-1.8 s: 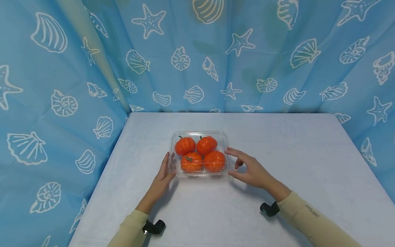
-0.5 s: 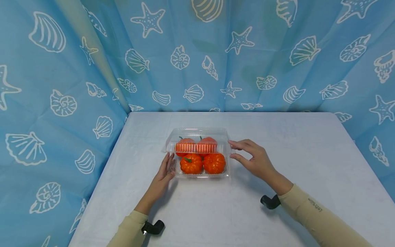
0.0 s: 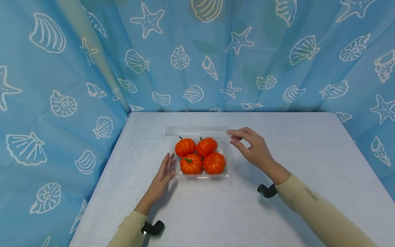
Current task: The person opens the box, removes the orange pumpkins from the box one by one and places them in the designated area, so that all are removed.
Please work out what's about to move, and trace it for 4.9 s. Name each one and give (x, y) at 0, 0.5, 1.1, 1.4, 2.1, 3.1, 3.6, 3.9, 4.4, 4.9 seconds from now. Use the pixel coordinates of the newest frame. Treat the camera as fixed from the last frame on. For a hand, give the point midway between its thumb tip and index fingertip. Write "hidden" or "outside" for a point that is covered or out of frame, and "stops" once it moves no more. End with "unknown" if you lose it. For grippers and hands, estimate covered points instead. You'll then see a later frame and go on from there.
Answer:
clear plastic clamshell box: (199, 154) (199, 150) (200, 148) (200, 147) (201, 146) (200, 148) (201, 150) stops
right hand: (231, 137) (231, 125) (232, 120) (233, 115) (233, 109) (229, 121) (229, 125) (228, 127) (227, 130) (228, 130)

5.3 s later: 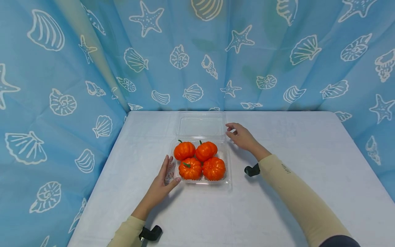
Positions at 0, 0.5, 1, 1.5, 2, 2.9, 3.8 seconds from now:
right hand: (228, 129) (229, 129) (224, 133) (218, 138) (211, 142) (205, 147) (205, 150)

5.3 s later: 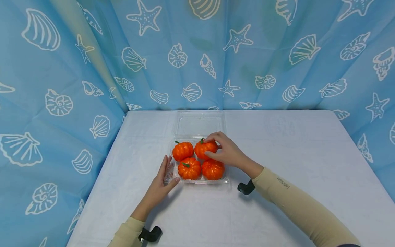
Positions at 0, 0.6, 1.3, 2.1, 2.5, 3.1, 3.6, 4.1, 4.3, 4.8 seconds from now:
small orange pumpkin: (206, 150) (211, 146) (217, 142) (234, 138) (242, 140) stops
right hand: (208, 148) (213, 145) (221, 143) (238, 138) (244, 139) (247, 143) (248, 143) (249, 143) (250, 143) (246, 143)

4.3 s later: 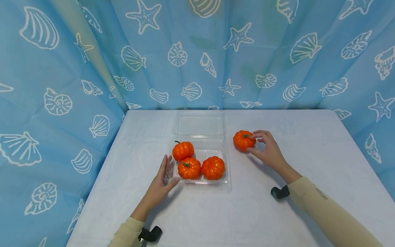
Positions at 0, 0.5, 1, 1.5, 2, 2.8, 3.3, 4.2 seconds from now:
right hand: (250, 143) (247, 142) (234, 140) (218, 138) (207, 134) (191, 140) (183, 144) (184, 148)

